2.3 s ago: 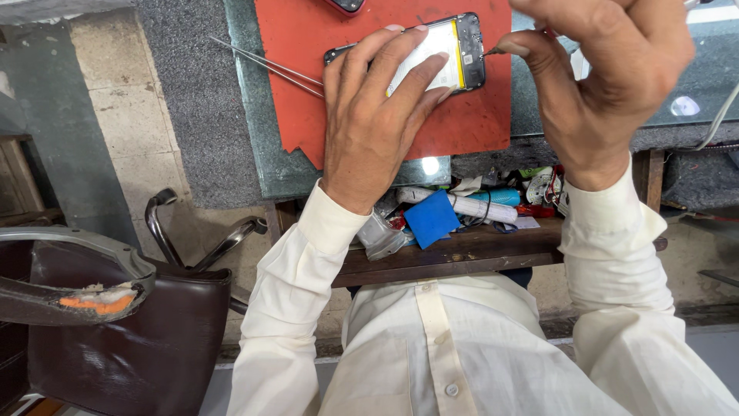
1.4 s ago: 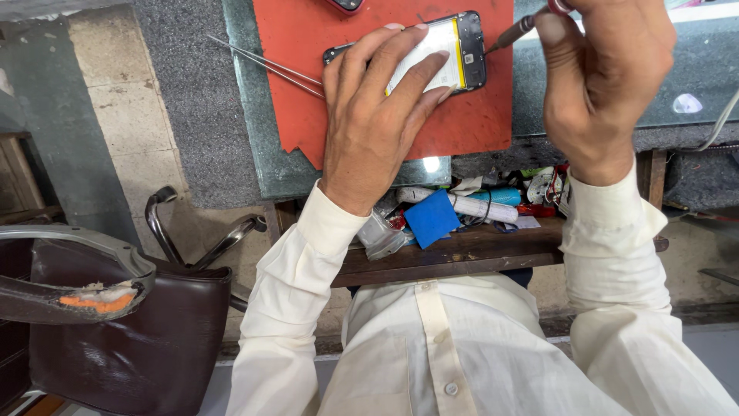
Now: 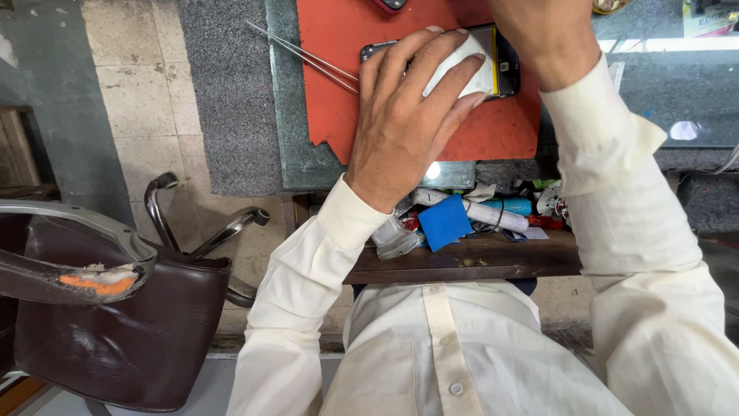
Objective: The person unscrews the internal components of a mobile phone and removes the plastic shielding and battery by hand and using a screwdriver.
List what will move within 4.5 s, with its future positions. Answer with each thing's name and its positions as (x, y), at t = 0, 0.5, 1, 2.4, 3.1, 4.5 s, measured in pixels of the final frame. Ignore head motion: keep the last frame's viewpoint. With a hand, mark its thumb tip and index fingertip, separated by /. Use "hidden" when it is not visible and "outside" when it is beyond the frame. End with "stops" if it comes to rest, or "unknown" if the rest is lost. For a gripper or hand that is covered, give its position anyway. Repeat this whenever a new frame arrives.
silver screwdriver with red cap: hidden hidden (559, 45) (559, 55) (570, 71) (551, 72)
left hand: (481, 99)/(476, 59) (462, 72)/(442, 47) (465, 78)/(466, 53) (472, 84)/(467, 75) (481, 101)/(463, 31) (480, 99)/(461, 32)

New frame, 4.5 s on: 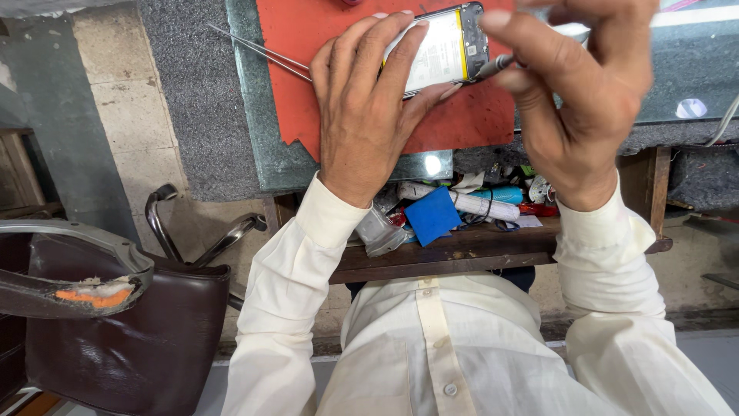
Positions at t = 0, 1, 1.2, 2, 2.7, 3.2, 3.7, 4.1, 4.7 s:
silver screwdriver with red cap: (508, 61) (507, 65) hidden hidden (575, 40) (563, 30) (579, 13) (524, 17) (521, 16)
right hand: (501, 64)/(508, 45) (511, 65)/(503, 32) (513, 73)/(498, 35) (535, 79)/(493, 57) (554, 52)/(571, 48) (565, 36)/(583, 36) (573, 28)/(587, 23) (525, 29)/(536, 11) (549, 33)/(550, 13)

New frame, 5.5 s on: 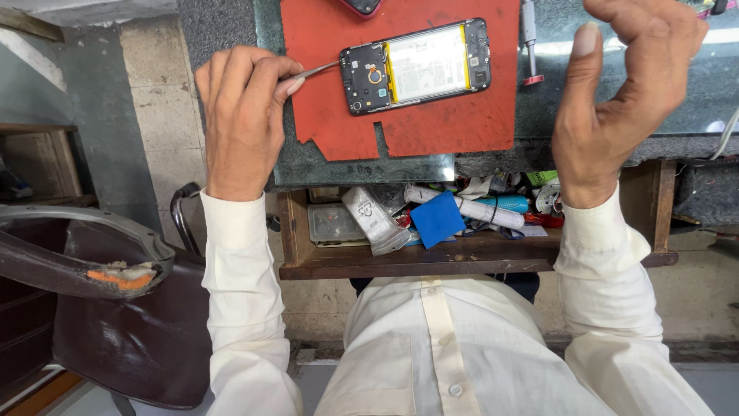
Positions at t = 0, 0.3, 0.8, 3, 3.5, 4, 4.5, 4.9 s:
metal tweezers: (289, 79) (283, 76) (488, 57) (568, 2) (568, 2) hidden hidden hidden
white charging cable: (727, 133) (727, 133) (727, 133) hidden hidden (711, 41) (713, 35) (595, 21)
left hand: (297, 83)/(291, 77) (285, 75)/(284, 69) (492, 71)/(472, 55) (442, 49)/(422, 11) (433, 13)/outside outside outside (492, 2)/outside
right hand: (583, 27)/(584, 16) (587, 28)/(587, 20) (493, 89)/(515, 60) unknown

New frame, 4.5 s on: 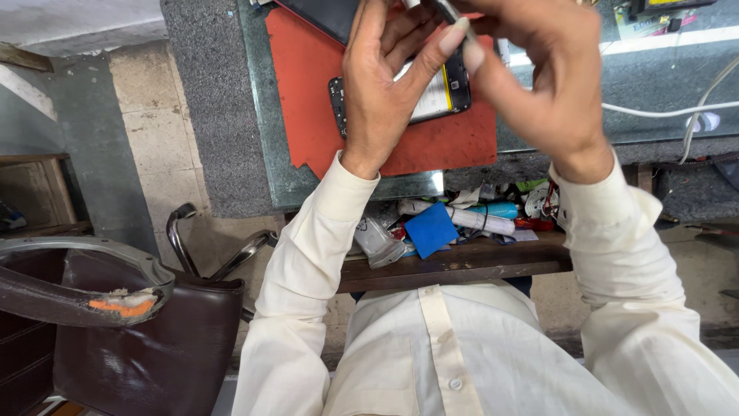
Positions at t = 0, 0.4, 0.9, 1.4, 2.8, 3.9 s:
blue smartphone: (450, 9) (464, 26) (464, 28) (464, 30) (474, 19) (474, 19)
white charging cable: (647, 113) (553, 95) (559, 99) (554, 97) (663, 107) (665, 105)
left hand: (454, 41)/outside (467, 52)/outside (467, 55)/outside (464, 52)/outside (412, 26)/outside (413, 24)/(414, 0)
right hand: (473, 48)/(461, 2) (483, 9)/(485, 2) (495, 15)/(483, 4) (488, 20)/outside (538, 23)/(531, 19) (537, 21)/(531, 20)

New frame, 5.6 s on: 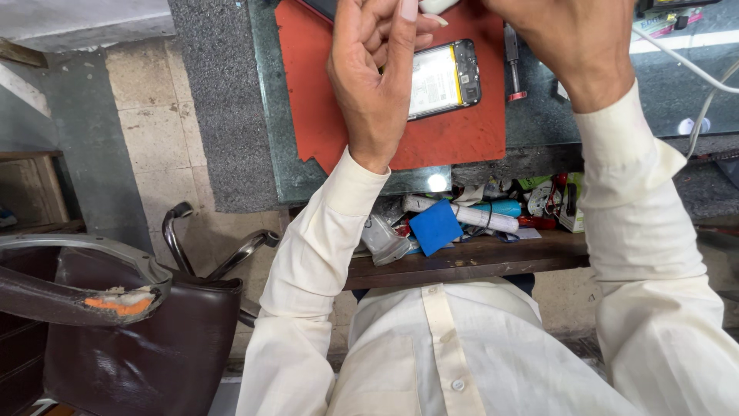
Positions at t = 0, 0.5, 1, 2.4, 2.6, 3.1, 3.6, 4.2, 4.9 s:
opened phone with exposed battery: (410, 84) (410, 84) (410, 84) (437, 43) (436, 43) (438, 47) (424, 55) (410, 56) (415, 58)
left hand: (408, 10)/(407, 5) (400, 12)/(407, 15) (399, 18)/(400, 10) (388, 86)/(329, 14) (424, 63)/(391, 1) (419, 56)/(400, 8) (401, 53)/(388, 19) (384, 46)/(373, 22) (393, 48)/(380, 25)

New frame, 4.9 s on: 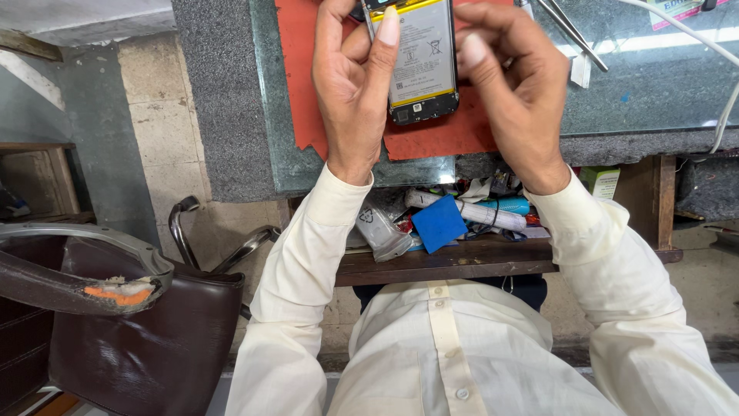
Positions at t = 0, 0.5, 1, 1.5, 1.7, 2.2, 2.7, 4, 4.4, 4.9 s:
opened phone with exposed battery: (413, 42) (415, 43) (416, 46) (416, 47) (417, 46) (416, 44) (418, 49) (454, 42) (432, 81) (430, 78)
dark phone back cover with red edge: (353, 12) (353, 12) (353, 12) (353, 12) (353, 12) (353, 12) (353, 12) (353, 12) (353, 12) outside
left hand: (389, 30)/(377, 7) (396, 37)/(377, 5) (398, 40)/(379, 8) (397, 38)/(377, 10) (400, 36)/(380, 10) (399, 34)/(383, 8) (398, 40)/(369, 4) (407, 90)/outside (338, 13)/outside (375, 28)/(354, 19)
right hand: (465, 48)/(461, 17) (434, 78)/(443, 36) (435, 80)/(443, 41) (434, 81)/(444, 46) (434, 80)/(444, 44) (435, 79)/(455, 28) (414, 107)/(474, 10) (434, 84)/outside (427, 123)/(475, 41) (423, 121)/(467, 33)

